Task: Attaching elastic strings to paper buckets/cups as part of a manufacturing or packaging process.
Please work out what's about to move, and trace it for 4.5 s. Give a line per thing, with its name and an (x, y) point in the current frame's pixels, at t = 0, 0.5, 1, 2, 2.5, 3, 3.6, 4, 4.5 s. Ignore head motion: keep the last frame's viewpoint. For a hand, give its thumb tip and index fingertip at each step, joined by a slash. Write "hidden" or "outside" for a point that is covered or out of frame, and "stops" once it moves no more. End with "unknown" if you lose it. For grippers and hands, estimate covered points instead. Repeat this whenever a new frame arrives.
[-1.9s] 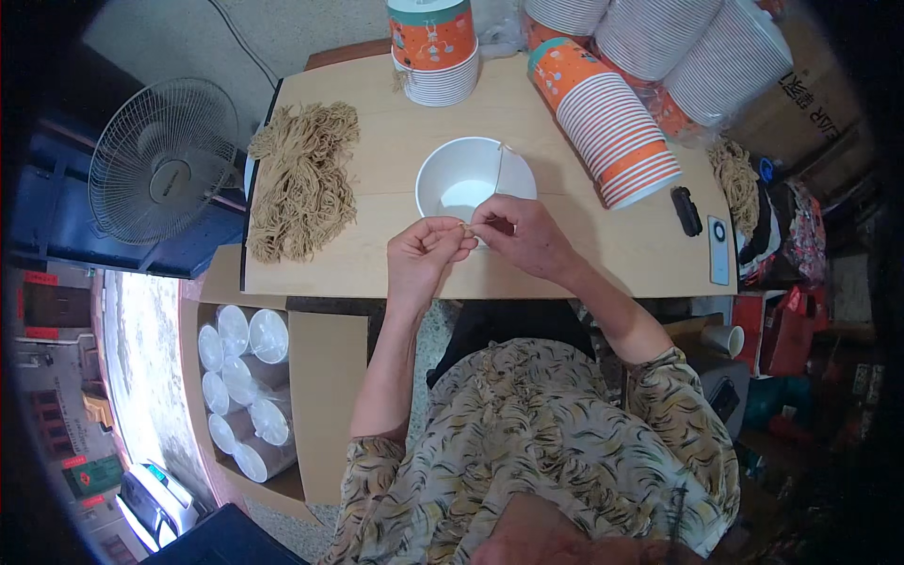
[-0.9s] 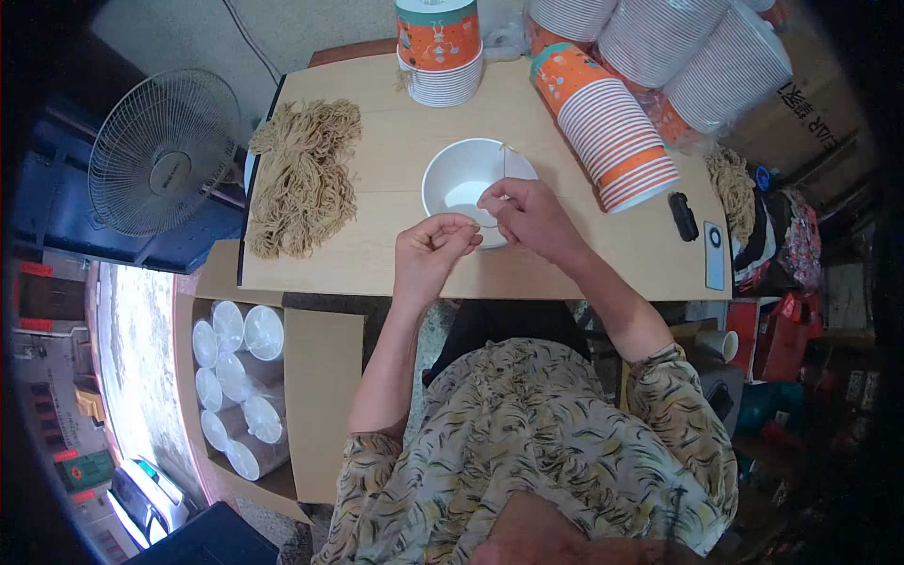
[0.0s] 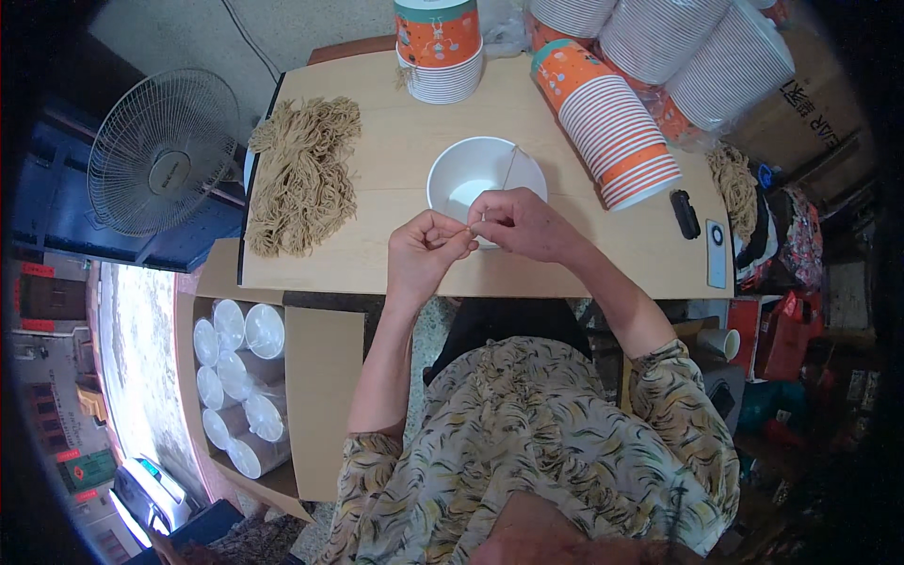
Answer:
orange paper bucket with white inside: (486, 182) (486, 182) (486, 182) (486, 182) (486, 182) (486, 182) (486, 182) (525, 193) (564, 159)
tan string: (506, 181) (508, 182) (510, 180) (516, 176) (515, 176) (494, 190) (512, 210) (553, 208) hidden
left hand: (467, 232)/(463, 229) (464, 229)/(458, 225) (470, 233)/(465, 229) (469, 229)/(470, 217) (469, 228)/(470, 227) (473, 227)/(479, 216) (476, 242)/(480, 233) (494, 250)/(499, 236) (460, 199)/(472, 190)
right hand: (480, 231)/(480, 232) (479, 225)/(482, 227) (476, 228)/(477, 228) (479, 213)/(485, 220) (479, 210)/(486, 218) (481, 198)/(484, 205) (513, 213)/(514, 218) (559, 208)/(557, 206) (548, 219)/(594, 125)

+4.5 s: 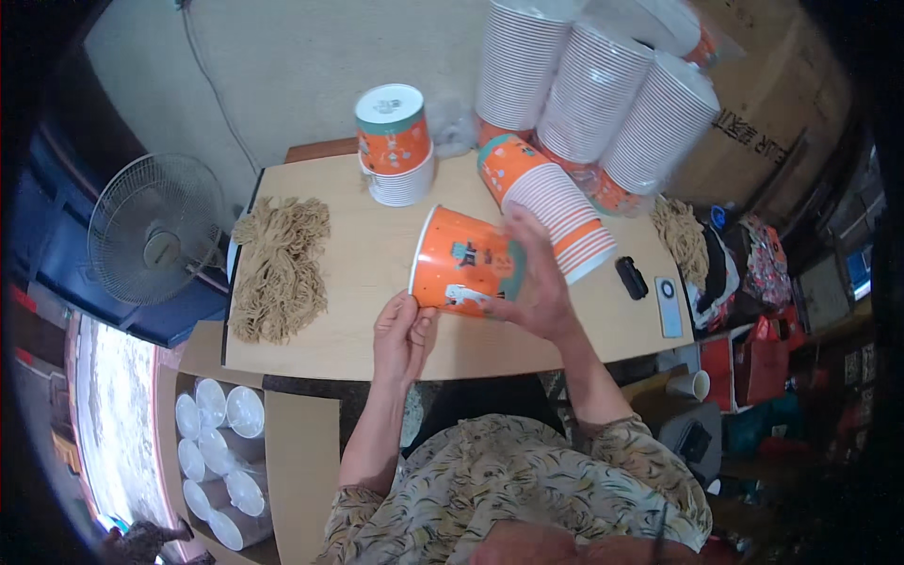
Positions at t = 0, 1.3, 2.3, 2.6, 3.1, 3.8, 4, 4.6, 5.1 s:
orange paper bucket with white inside: (468, 263) (386, 107) (388, 131) stops
orange paper bucket with white inside: hidden hidden hidden (579, 263) (585, 266) (602, 280) (607, 293) (458, 297) (421, 292)
left hand: (408, 297)/(418, 288) (331, 126)/(339, 124) (508, 292)/(506, 282) (556, 290)/(550, 278) (555, 281)/(552, 274) (584, 308)/(579, 271) (598, 322)/(574, 277) (420, 311)/(410, 285) (294, 280)/(289, 276)
right hand: (478, 308)/(508, 223) (382, 96)/(383, 53) (538, 212)/(547, 186) (605, 253)/(608, 238) (608, 253)/(610, 252) (628, 272)/(622, 252) (641, 286)/(636, 269) (499, 303)/(494, 295) (444, 366)/(438, 350)

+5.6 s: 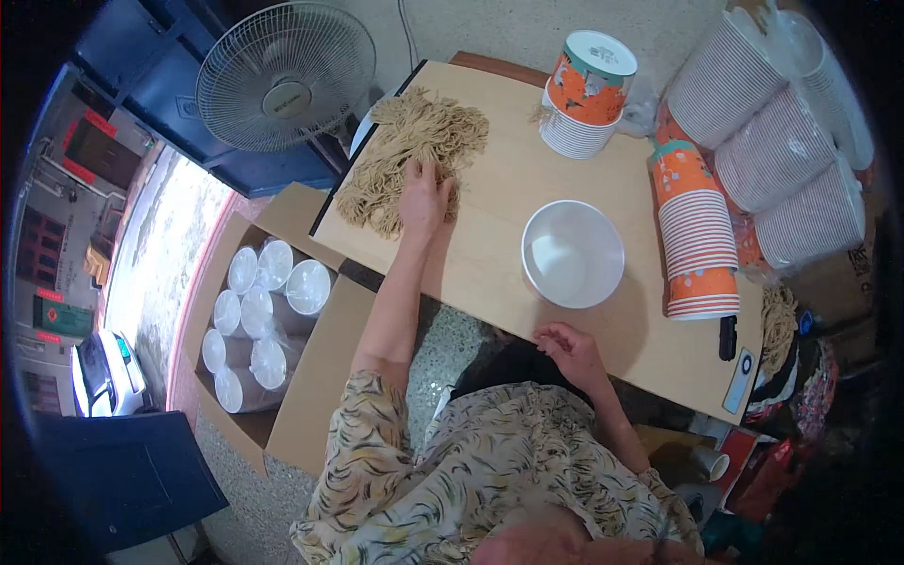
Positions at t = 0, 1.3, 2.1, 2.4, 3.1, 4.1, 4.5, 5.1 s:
orange paper bucket with white inside: (572, 254) (572, 254) (572, 254) (572, 254) (572, 254) (564, 281) (556, 279) (554, 309)
tan string: hidden (549, 341) (542, 329) (555, 337) (558, 348) (616, 317) (630, 316) (579, 326)
tan string: hidden (624, 349) (643, 312) (646, 331) stops
left hand: (446, 178)/(437, 166) (537, 344)/(539, 344) (538, 339)/(535, 340) (561, 359)/(561, 352) (552, 350)/(550, 347) (513, 322)/(532, 311) (513, 332)/(524, 318) (508, 313)/(513, 313)
right hand: (546, 341)/(540, 335) (639, 335)/(625, 352) (650, 308)/(650, 309) (565, 349)/(563, 335) (565, 356)/(564, 354) (617, 321)/(621, 318) (621, 328)/(628, 324) (582, 327)/(588, 325)

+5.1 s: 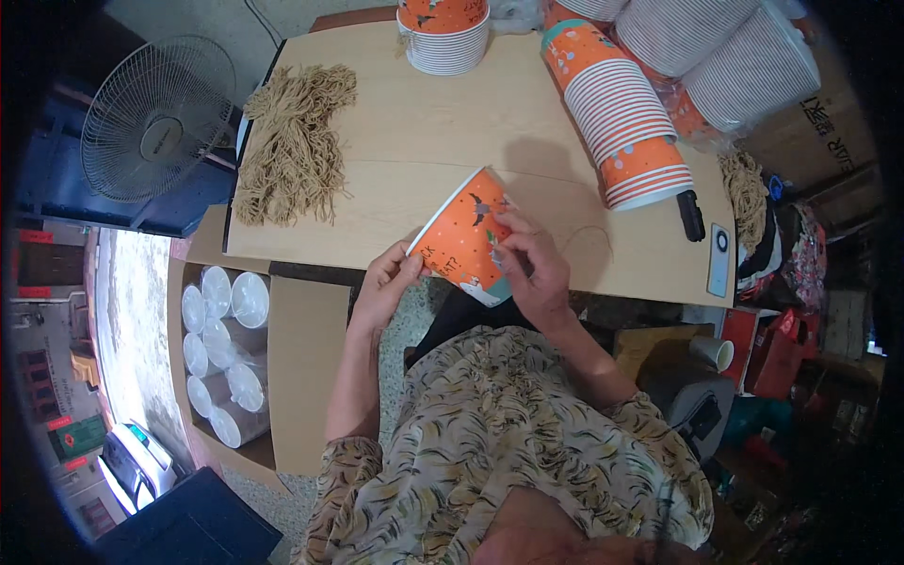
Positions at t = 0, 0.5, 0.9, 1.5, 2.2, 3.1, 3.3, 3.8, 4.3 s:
orange paper bucket with white inside: (465, 237) (460, 246) (459, 246) (461, 247) (462, 249) (451, 229) (439, 198) (434, 203) (436, 206)
tan string: (496, 249) (454, 277) (456, 273) (453, 267) (453, 263) (464, 254) (469, 225) (466, 245) (462, 249)
left hand: (420, 257)/(428, 255) (419, 251)/(426, 230) (427, 257)/(435, 233) (429, 256)/(439, 231) (433, 261)/(441, 240) (429, 274)/(429, 247) (444, 269)/(442, 254) stops
right hand: (500, 249)/(507, 244) (462, 286)/(467, 282) (462, 273)/(468, 263) (460, 265)/(467, 263) (465, 271)/(470, 261) (468, 248)/(474, 242) (484, 227)/(488, 221) (473, 236)/(479, 245) (466, 242)/(474, 250)

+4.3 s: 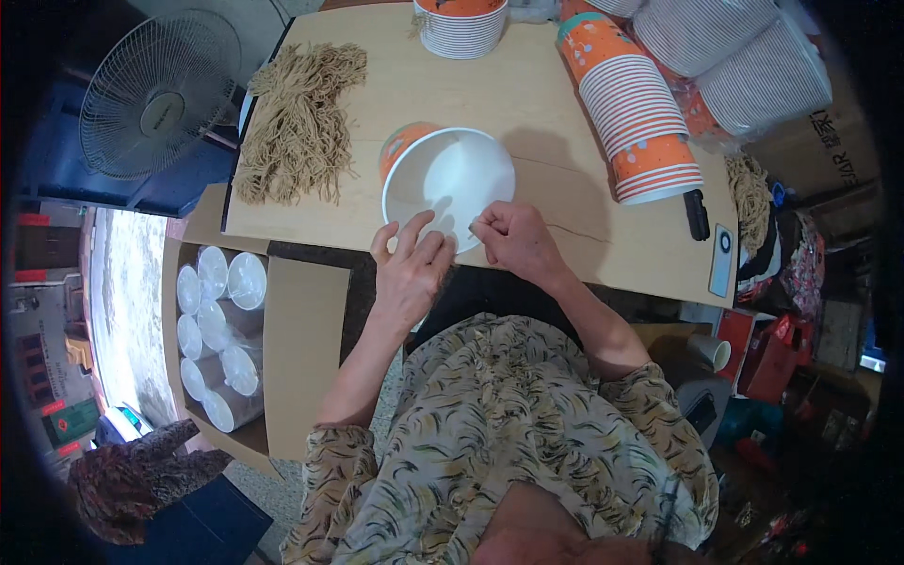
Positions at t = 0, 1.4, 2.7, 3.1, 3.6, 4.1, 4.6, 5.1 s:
orange paper bucket with white inside: (446, 188) (424, 166) (411, 158) stops
tan string: (470, 233) (457, 222) (472, 225) (496, 209) (497, 204) (494, 206) (491, 199) (482, 191)
left hand: (446, 255)/(448, 242) (432, 231)/(454, 213) (422, 223)/(439, 195) (487, 207)/(490, 212) (484, 206)/(480, 226) (479, 207)/(485, 221) (476, 207)/(477, 213) (470, 209)/(471, 207)
right hand: (475, 226)/(482, 235) (460, 228)/(458, 225) (501, 244)/(504, 248) (504, 223)/(509, 229) (513, 216)/(515, 210) (509, 210)/(508, 205) (506, 201)/(505, 200) (495, 183)/(494, 192)

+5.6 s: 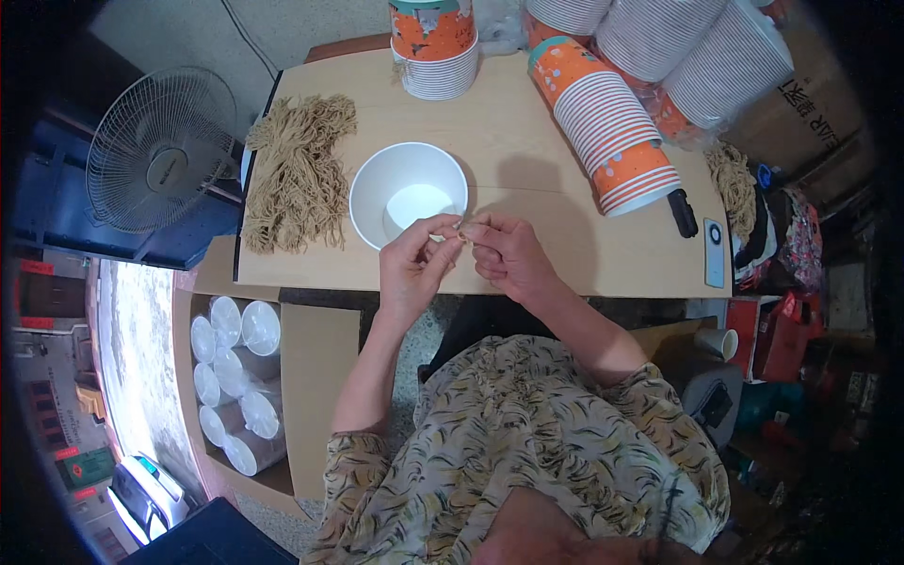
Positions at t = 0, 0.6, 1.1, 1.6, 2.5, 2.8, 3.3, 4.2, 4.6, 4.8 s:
left hand: (457, 240)/(457, 225) (448, 242)/(448, 237) (454, 234)/(455, 230) (456, 239)/(460, 230) (463, 239)/(464, 233) (464, 241)/(465, 234) (458, 242)/(459, 234) (457, 249)/(456, 244) stops
right hand: (470, 227)/(469, 235) (475, 217)/(474, 225) (469, 249)/(469, 236) (472, 242)/(476, 235) (475, 230)/(471, 233) (479, 228)/(475, 235) (471, 236)/(464, 235) (468, 248)/(463, 242) stops

